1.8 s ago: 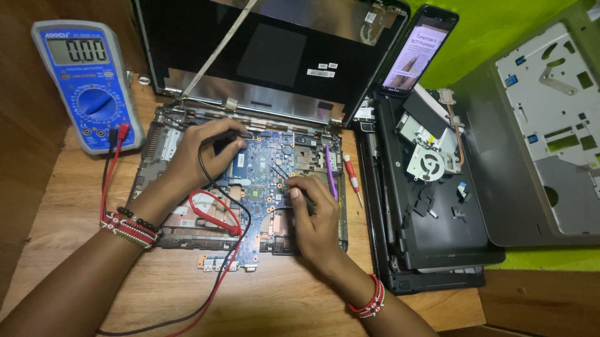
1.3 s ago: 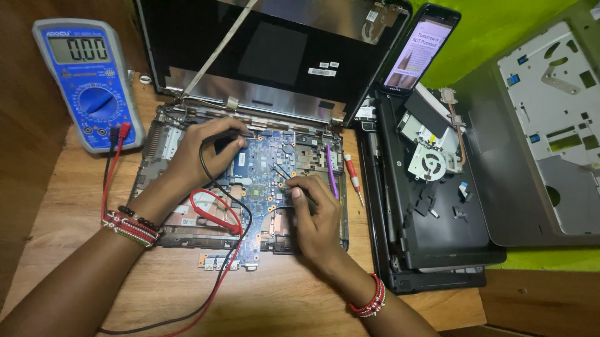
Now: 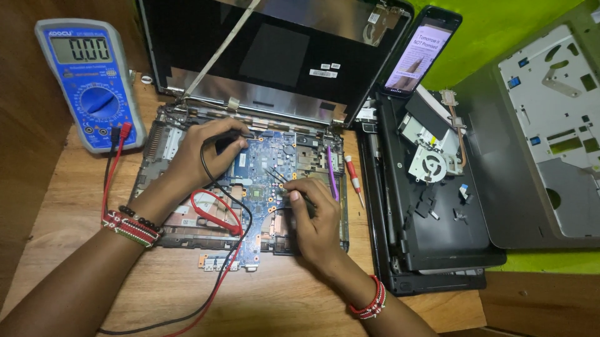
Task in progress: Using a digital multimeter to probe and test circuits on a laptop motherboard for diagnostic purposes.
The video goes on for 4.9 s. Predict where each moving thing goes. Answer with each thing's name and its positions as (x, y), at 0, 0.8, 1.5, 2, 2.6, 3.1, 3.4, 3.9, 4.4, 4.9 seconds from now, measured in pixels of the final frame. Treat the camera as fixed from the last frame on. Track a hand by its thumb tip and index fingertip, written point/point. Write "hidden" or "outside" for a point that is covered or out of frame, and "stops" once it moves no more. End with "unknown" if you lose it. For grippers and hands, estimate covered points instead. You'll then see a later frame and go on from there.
right hand: (297, 191)/(284, 188) (294, 189)/(280, 186) (291, 193)/(279, 188) stops

